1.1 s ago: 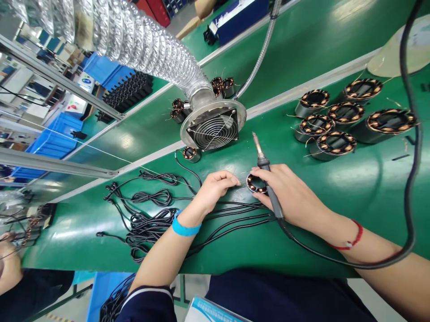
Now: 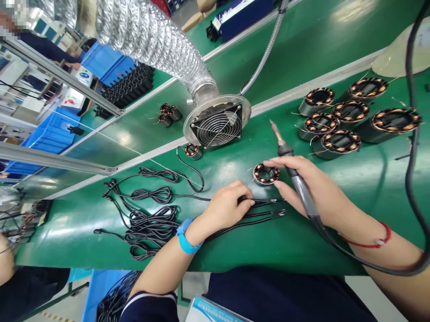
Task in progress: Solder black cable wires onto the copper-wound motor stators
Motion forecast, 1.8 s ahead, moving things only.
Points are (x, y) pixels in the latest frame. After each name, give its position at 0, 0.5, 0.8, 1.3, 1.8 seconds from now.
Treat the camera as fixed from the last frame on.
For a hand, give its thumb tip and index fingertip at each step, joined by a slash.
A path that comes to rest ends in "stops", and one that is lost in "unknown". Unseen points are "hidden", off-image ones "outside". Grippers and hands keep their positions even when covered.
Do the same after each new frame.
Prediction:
soldering iron: (297, 181) (289, 187) (284, 189) (303, 192) (312, 209)
left hand: (251, 202)/(251, 203) (244, 187)/(246, 195) (250, 191)/(240, 207) (241, 177)/(239, 180) (242, 176)/(240, 180)
right hand: (274, 182)/(267, 162) (259, 185)/(258, 168) (255, 189)/(254, 169) (271, 181)/(267, 160) (283, 197)/(281, 193)

